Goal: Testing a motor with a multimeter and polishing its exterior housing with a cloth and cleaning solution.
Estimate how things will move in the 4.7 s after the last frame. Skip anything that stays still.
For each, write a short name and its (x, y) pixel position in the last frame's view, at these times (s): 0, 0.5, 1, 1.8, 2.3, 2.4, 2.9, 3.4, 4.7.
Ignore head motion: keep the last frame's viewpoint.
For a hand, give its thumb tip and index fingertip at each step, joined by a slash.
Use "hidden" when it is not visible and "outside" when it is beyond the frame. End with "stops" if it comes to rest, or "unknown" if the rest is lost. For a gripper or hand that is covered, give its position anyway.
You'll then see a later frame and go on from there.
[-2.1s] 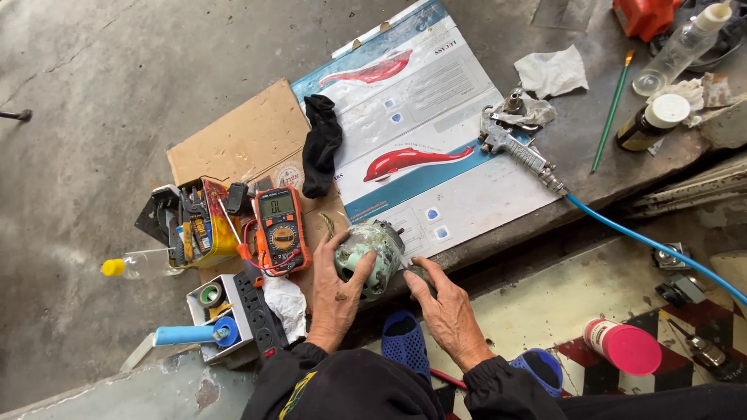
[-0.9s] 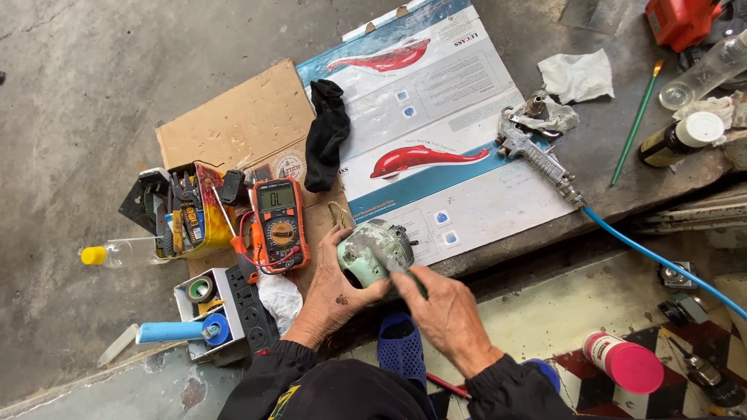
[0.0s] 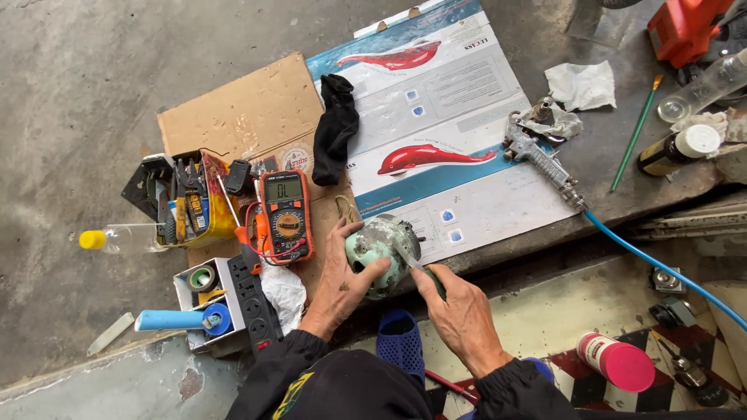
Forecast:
green-handled scraping knife: (421, 270) (414, 275) (403, 272) (406, 262) (402, 264) (405, 257) (398, 263) (397, 266) (408, 251)
left hand: (385, 263)/(359, 225) (368, 264)/(334, 221) (388, 289)/(340, 227) (389, 290)/(341, 226) stops
right hand: (419, 279)/(419, 278) (411, 285)/(414, 280) (399, 282)/(406, 280) (401, 270)/(408, 280) (389, 266)/(405, 272) (397, 261)/(410, 265) (387, 262)/(401, 267) (384, 267)/(401, 270) (396, 252)/(416, 258)

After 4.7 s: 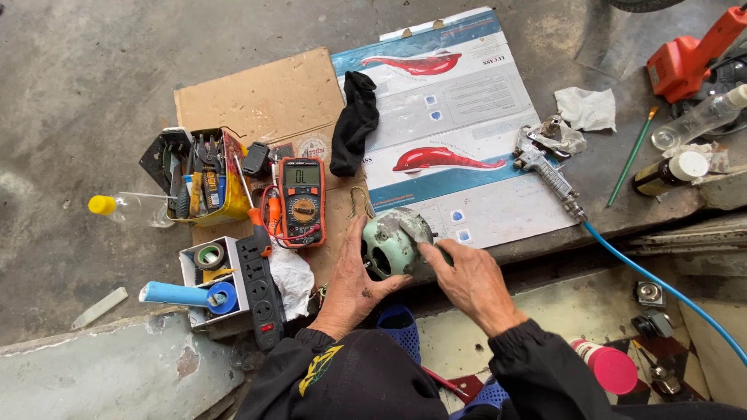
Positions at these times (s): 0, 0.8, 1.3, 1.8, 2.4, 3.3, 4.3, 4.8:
green-handled scraping knife: (428, 245) (425, 257) (425, 251) (416, 263) (420, 267) (423, 261) (421, 275) (422, 274)
right hand: (419, 245)/(432, 253) (424, 263)/(427, 272) (421, 257)/(427, 272) (413, 271)/(413, 272) (413, 267)/(416, 274) (412, 262)/(417, 273) (413, 277)/(417, 276) (419, 283)/(417, 281)

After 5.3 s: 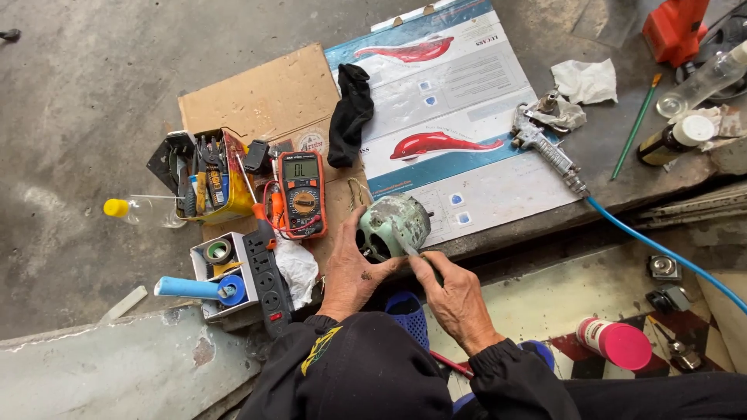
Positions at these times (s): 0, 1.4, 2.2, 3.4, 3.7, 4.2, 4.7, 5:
green-handled scraping knife: (418, 258) (434, 244) (439, 235) (421, 236) (420, 233) (422, 232) (427, 221) (422, 227)
right hand: (412, 261)/(414, 261) (428, 242)/(429, 250) (432, 233)/(438, 245) (412, 231)/(419, 245) (413, 228)/(421, 244) (413, 227)/(425, 242) (418, 215)/(431, 234) (414, 221)/(428, 240)

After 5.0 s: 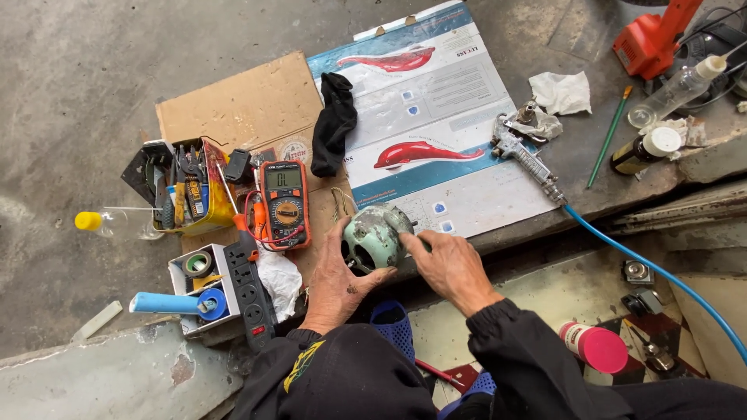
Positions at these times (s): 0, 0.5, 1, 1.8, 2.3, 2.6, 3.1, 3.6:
green-handled scraping knife: (410, 236) (404, 231) (405, 234) (402, 247) (401, 241) (412, 235) (400, 249) (403, 250)
right hand: (401, 230)/(415, 248) (397, 228)/(408, 243) (397, 231)/(409, 249) (392, 248)/(404, 257) (389, 240)/(403, 252) (403, 235)/(415, 249) (392, 251)/(402, 259) (393, 251)/(401, 261)

